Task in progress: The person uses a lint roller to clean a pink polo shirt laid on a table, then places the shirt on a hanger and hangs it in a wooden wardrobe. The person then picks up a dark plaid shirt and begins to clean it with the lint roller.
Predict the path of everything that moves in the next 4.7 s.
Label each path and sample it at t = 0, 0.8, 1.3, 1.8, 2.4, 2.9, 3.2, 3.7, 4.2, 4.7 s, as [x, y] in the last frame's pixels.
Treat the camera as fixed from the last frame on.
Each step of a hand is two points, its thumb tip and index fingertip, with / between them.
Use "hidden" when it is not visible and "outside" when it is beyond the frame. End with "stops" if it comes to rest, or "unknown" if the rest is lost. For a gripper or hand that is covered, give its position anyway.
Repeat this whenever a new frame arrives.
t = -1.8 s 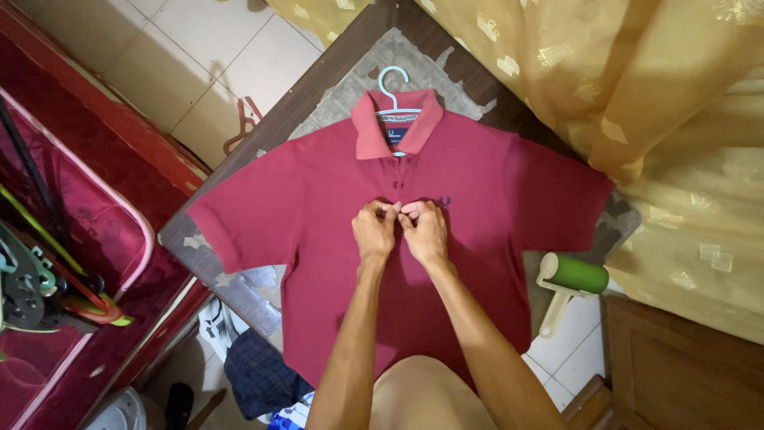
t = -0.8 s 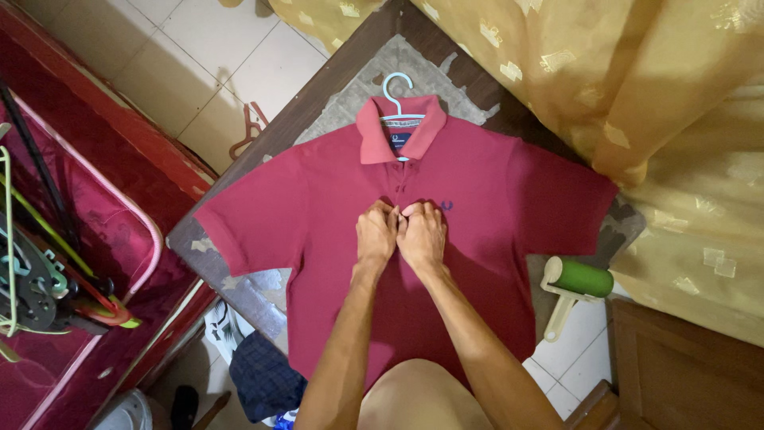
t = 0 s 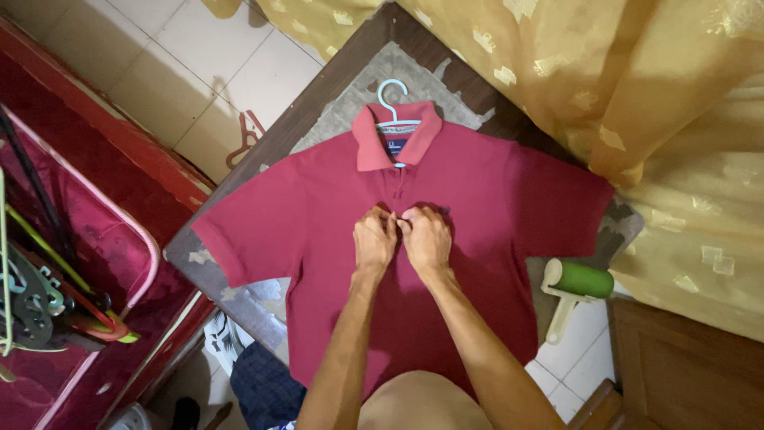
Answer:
left hand: [393, 213]/[386, 218] [386, 210]/[381, 213] [389, 211]/[384, 214] [391, 212]/[382, 199] [388, 212]/[389, 204] [388, 210]/[380, 193] [377, 194]/[376, 177] [384, 189]/[385, 176] [386, 186]/[386, 186] [389, 185]/[386, 185]
right hand: [400, 218]/[407, 216] [392, 208]/[401, 212] [397, 210]/[404, 212] [415, 216]/[421, 200] [402, 227]/[402, 214] [399, 219]/[404, 206] [389, 194]/[408, 179] [400, 189]/[403, 186] stops

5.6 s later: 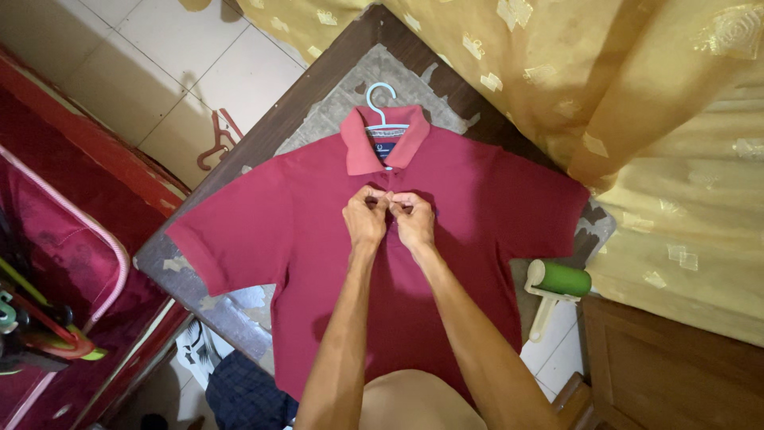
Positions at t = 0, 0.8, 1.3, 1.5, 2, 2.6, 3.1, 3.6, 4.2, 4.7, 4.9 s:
left hand: [388, 194]/[383, 196] [379, 196]/[375, 186] [384, 204]/[378, 188] [376, 200]/[381, 184] [376, 191]/[379, 182] [377, 194]/[378, 186] [379, 185]/[377, 187] [376, 183]/[376, 184] [386, 196]/[382, 189] [384, 191]/[379, 189] [383, 189]/[378, 189]
right hand: [392, 203]/[395, 198] [393, 189]/[397, 197] [395, 197]/[404, 193] [395, 189]/[410, 188] [393, 188]/[404, 188] [389, 179]/[399, 187] [390, 190]/[388, 194] stops

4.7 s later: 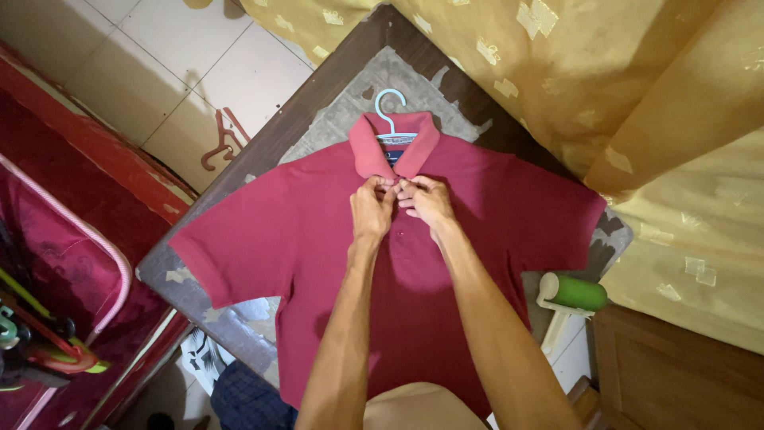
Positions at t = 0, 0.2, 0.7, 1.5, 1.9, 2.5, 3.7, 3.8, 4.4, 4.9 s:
pink polo shirt: [399, 254] [398, 255] [396, 254] [397, 255] [397, 257] [393, 255] [405, 272] stops
left hand: [395, 187]/[390, 184] [394, 185]/[389, 184] [388, 182]/[386, 183] [388, 187]/[386, 185] [388, 185]/[384, 186] [383, 181]/[374, 182] [366, 175]/[362, 157] [367, 176]/[362, 161] [396, 217]/[393, 189] [363, 208]/[348, 185]
right hand: [404, 182]/[400, 187] [405, 183]/[401, 188] [400, 196]/[404, 186] [398, 190]/[403, 184] [395, 190]/[401, 186] [402, 195]/[404, 187] [411, 168]/[412, 161] [408, 167]/[413, 159] [407, 173]/[408, 147] [426, 181]/[450, 145]

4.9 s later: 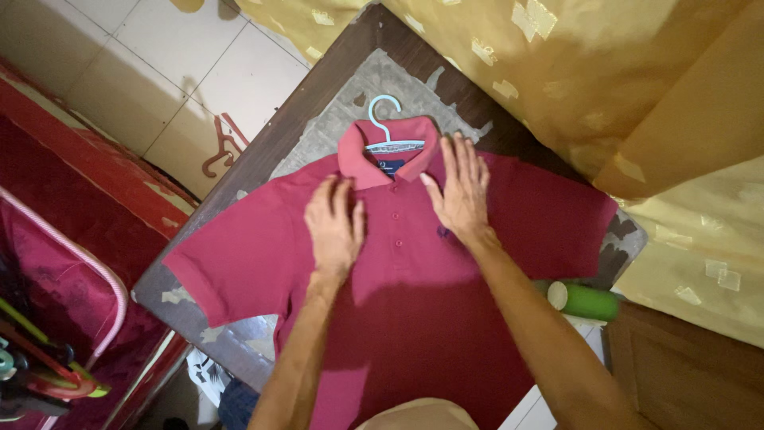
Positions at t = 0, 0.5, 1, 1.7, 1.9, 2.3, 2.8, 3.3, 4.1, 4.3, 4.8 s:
pink polo shirt: [401, 269] [399, 268] [400, 268] [402, 260] [403, 260] [398, 258] [403, 271] [401, 306] outside outside outside
light blue plastic hanger: [388, 140] [388, 140] [388, 140] [395, 135] [399, 129] [397, 128] [394, 181] [338, 366] outside outside outside
left hand: [360, 203]/[345, 179] [303, 198]/[286, 171] [288, 196]/[271, 182] [379, 146]/[373, 111] [377, 138]/[376, 108] [378, 135]/[362, 95] [374, 156]/[345, 138] [343, 238]/[314, 233] [401, 415]/[409, 403] outside outside
right hand: [425, 174]/[450, 137] [453, 168]/[468, 157] [460, 162]/[471, 152] [451, 181]/[492, 151] [453, 182]/[498, 153] [457, 193]/[499, 165] [455, 228]/[497, 199] [445, 292]/[475, 259] [446, 426]/[463, 400] outside outside

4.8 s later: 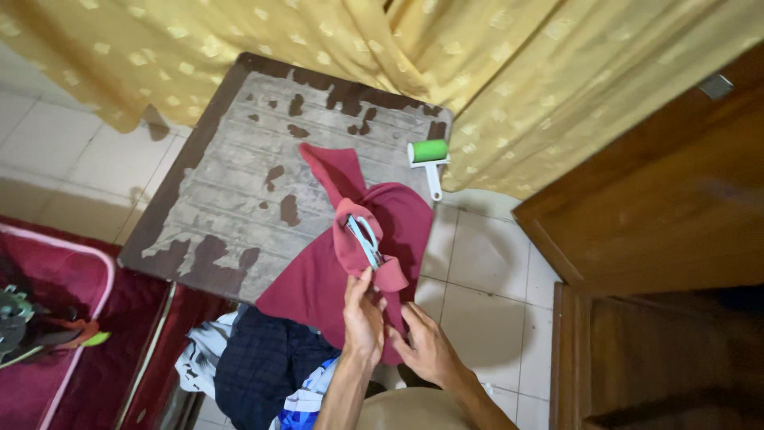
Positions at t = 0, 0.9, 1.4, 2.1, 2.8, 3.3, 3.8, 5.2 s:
pink polo shirt: [356, 263] [448, 308] [601, 391] outside outside outside outside outside
light blue plastic hanger: [364, 240] [520, 281] [695, 359] outside outside outside outside hidden
left hand: [365, 272]/[368, 260] [523, 340]/[509, 310] [692, 424]/[649, 375] outside outside outside outside outside
right hand: [392, 331]/[396, 307] [531, 392]/[527, 369] outside outside outside outside outside outside

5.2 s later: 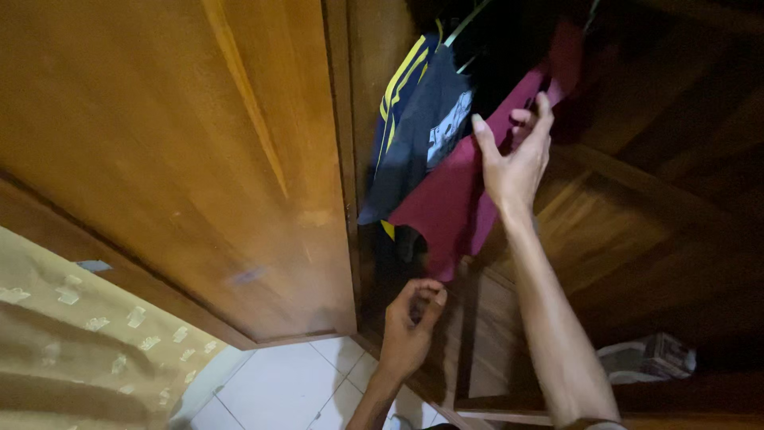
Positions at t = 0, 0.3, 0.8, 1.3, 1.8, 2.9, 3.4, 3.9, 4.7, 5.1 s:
pink polo shirt: [472, 185] [469, 179] [452, 167] [443, 150] [443, 150] [443, 150] [443, 150] hidden hidden hidden
light blue plastic hanger: [586, 29] [577, 23] [519, 12] [498, 2] hidden hidden hidden hidden hidden hidden
left hand: [442, 296]/[441, 292] [441, 287]/[438, 281] [442, 238]/[436, 229] [415, 259]/[409, 252] [364, 295]/[358, 289] outside outside outside outside outside
right hand: [476, 125]/[539, 97] [470, 126]/[523, 83] [439, 108]/[484, 58] [413, 126]/[459, 92] [352, 223]/[370, 197] outside outside outside outside outside

